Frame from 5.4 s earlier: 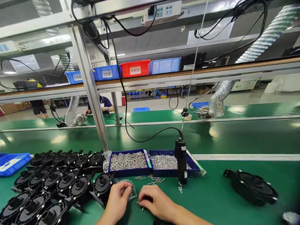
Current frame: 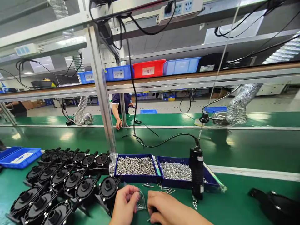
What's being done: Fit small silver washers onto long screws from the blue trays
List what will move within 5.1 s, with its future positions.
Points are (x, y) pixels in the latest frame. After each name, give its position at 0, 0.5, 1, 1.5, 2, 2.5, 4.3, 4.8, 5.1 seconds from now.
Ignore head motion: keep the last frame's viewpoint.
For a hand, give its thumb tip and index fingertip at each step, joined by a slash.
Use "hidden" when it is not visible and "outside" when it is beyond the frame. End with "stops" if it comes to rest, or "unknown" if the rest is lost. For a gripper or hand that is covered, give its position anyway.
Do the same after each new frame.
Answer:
long silver screw: (149, 219) (146, 205) (142, 192) (142, 193) (142, 195) (142, 197) hidden hidden hidden
right hand: (153, 224)/(151, 218) (162, 216)/(152, 214) (144, 192)/(142, 192) (143, 194)/(143, 196) (143, 196)/(144, 197) (142, 197)/(143, 199) (77, 149)/(79, 148) (78, 154)/(78, 150) (106, 161)/(106, 160)

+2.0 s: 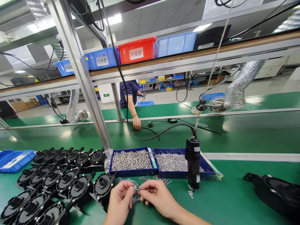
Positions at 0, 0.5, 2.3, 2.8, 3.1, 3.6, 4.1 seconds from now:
right hand: (138, 192)/(139, 193) (137, 193)/(139, 194) (70, 149)/(72, 147) (71, 154)/(71, 150) (100, 158)/(100, 157) (127, 164)/(128, 160) (146, 201)/(141, 203)

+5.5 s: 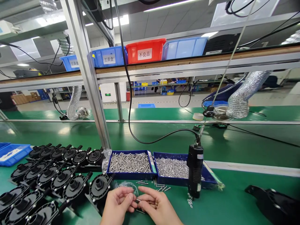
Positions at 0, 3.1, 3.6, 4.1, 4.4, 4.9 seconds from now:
right hand: (139, 202)/(136, 190) (14, 197)/(10, 190) (15, 199)/(8, 191) (89, 181)/(90, 180) (147, 217)/(145, 208) outside/(131, 218)

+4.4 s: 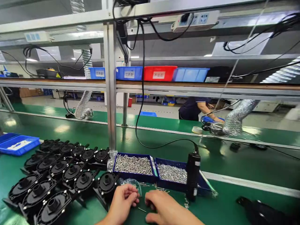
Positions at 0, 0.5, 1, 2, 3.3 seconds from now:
long silver screw: (142, 210) hidden hidden (139, 193) (145, 183)
left hand: (140, 193)/(137, 194) (140, 193)/(136, 193) (140, 192)/(137, 192) (141, 191)/(137, 191) (132, 195)/(137, 189)
right hand: (148, 214)/(147, 207) (138, 223)/(134, 215) outside (145, 197)/(140, 199) (148, 187)/(144, 185)

